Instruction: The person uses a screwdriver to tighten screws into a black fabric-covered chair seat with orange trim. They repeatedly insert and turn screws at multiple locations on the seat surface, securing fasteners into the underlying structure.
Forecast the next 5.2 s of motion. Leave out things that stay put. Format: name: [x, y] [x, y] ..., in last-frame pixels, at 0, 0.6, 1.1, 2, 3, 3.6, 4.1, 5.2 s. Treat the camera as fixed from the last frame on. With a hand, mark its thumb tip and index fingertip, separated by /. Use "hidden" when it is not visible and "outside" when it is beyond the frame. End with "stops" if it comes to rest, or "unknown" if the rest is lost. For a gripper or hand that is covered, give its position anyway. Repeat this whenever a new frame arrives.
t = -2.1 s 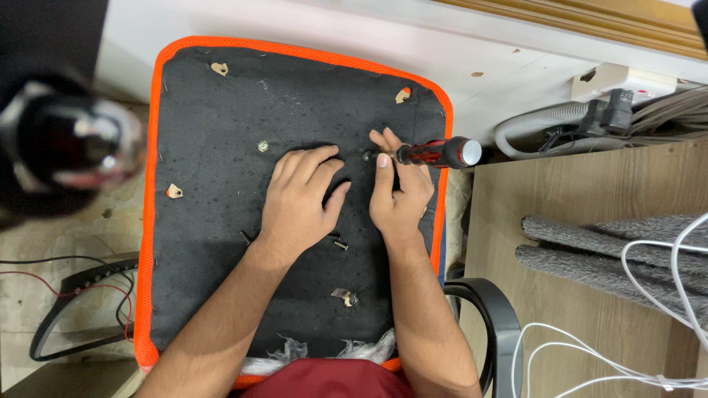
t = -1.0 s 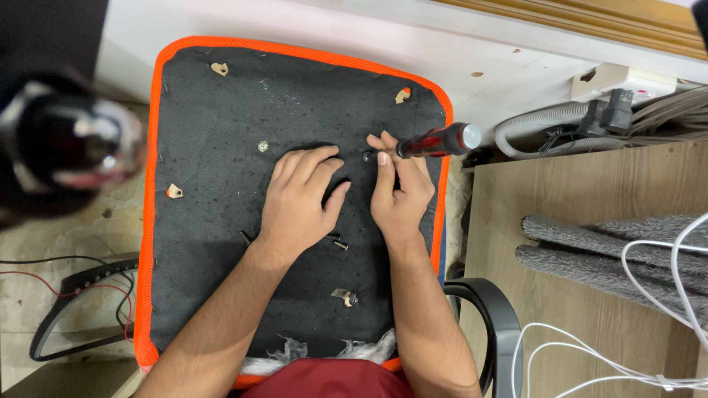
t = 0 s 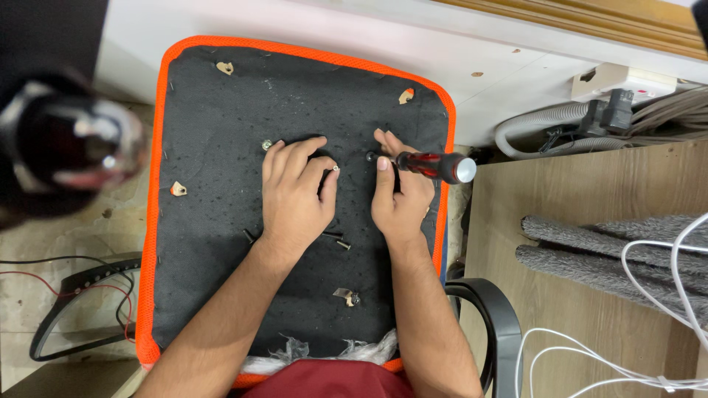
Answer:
red and black screwdriver: [423, 164] [438, 147] [384, 211] [405, 198] [407, 188] [405, 179] [401, 165] [400, 183]
small metal screw: [335, 168] [340, 171] hidden hidden [352, 167] stops
left hand: [336, 171]/[331, 165] [338, 174]/[333, 172] [336, 179]/[329, 171] [343, 172]/[339, 168] [350, 168]/[345, 161] stops
right hand: [384, 159]/[385, 140] [389, 154]/[386, 154] [343, 183]/[339, 177] [360, 177]/[351, 172] [363, 169]/[357, 164] [358, 165]/[357, 161] [355, 160]/[354, 152] [357, 166]/[353, 161]

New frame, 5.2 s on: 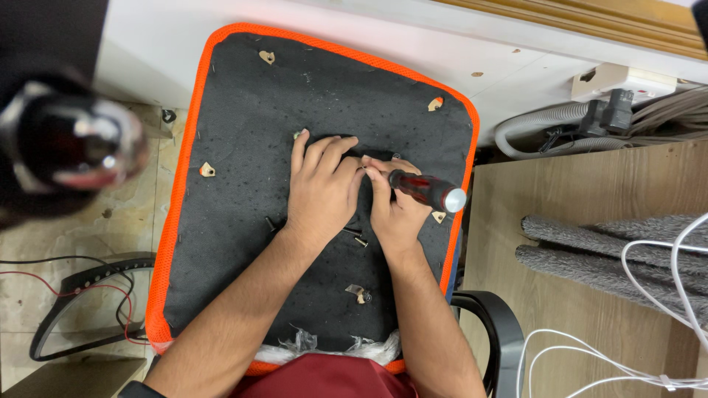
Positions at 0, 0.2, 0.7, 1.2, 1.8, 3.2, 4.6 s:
red and black screwdriver: [414, 186] [415, 179] [423, 178] [421, 180] [410, 187] [395, 116] [362, 122]
small metal screw: [364, 168] [363, 167] [364, 168] [364, 168] hidden [364, 167] [351, 153]
left hand: [362, 168]/[356, 164] [362, 168]/[356, 165] [362, 169]/[357, 165] [361, 169]/[356, 165] [361, 169]/[356, 165] [362, 168]/[362, 165] [349, 157]/[347, 152]
right hand: [371, 168]/[368, 163] [368, 165]/[369, 162] [375, 168]/[373, 157] [377, 169]/[372, 156] [366, 168]/[372, 165] [396, 164]/[388, 165] [380, 170]/[376, 168]

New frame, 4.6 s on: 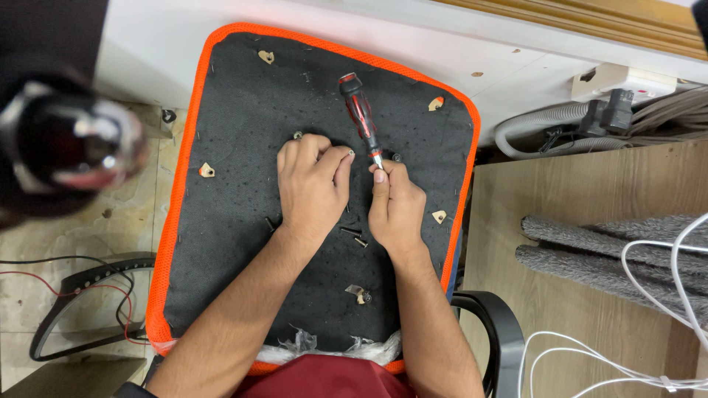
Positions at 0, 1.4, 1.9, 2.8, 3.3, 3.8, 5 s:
red and black screwdriver: [362, 122] [347, 124] [345, 125] [363, 150] [366, 128] [381, 128] [396, 204]
right hand: [380, 170]/[376, 168] [360, 172]/[364, 171] [358, 175]/[363, 175] [369, 189]/[367, 182] [373, 177]/[369, 178] [380, 179]/[376, 179] [361, 172]/[355, 162]

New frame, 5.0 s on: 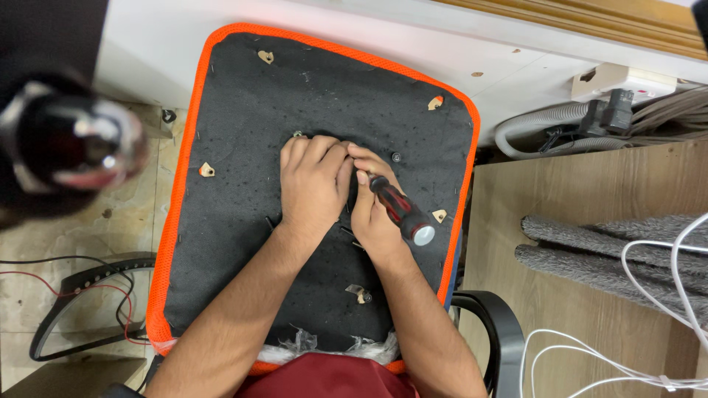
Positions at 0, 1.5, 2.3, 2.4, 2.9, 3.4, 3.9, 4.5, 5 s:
red and black screwdriver: [395, 203] [400, 154] [398, 154] [394, 150] [392, 139] [400, 146] [396, 151] [399, 150] [413, 137]
right hand: [361, 172]/[355, 161] [362, 148]/[355, 146] [356, 148]/[362, 146] [356, 148]/[359, 146] [358, 147]/[359, 142] [361, 150]/[357, 138] [359, 151]/[358, 146] [359, 148]/[362, 145] [365, 148]/[366, 141]

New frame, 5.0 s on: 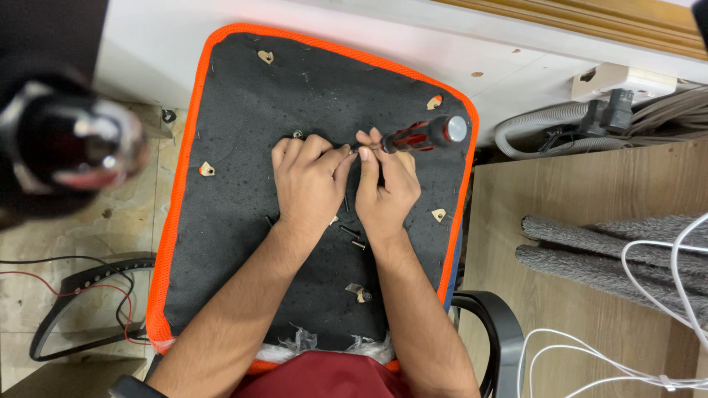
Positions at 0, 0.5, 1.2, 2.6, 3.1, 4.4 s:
red and black screwdriver: [413, 137] [397, 142] [401, 153] [400, 157] [410, 143] [389, 174]
left hand: [352, 153]/[347, 149] [352, 153]/[341, 159] [351, 154]/[342, 159] [349, 156]/[343, 157] [350, 155]/[344, 156] [346, 157]/[343, 131]

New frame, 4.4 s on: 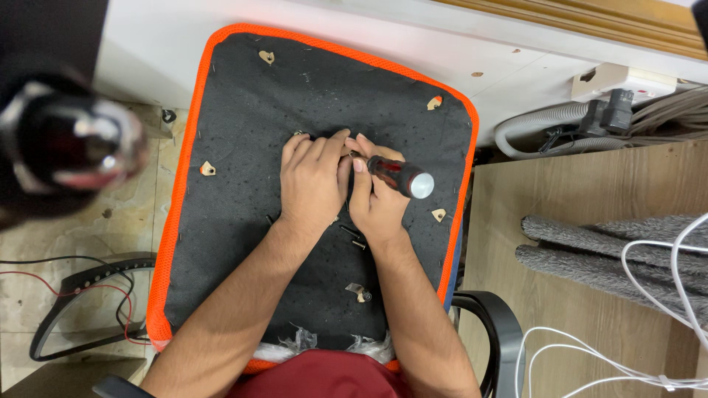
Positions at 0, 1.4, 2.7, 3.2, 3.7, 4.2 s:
red and black screwdriver: [391, 174] [347, 119] [413, 189] [396, 163] [392, 165] [412, 162]
left hand: [347, 156]/[344, 131] [349, 155]/[303, 104] [348, 156]/[340, 127] stops
right hand: [358, 157]/[355, 143] [360, 169]/[364, 171] [368, 162]/[362, 152] [356, 151]/[360, 145] [359, 156]/[353, 150] [360, 150]/[362, 148]

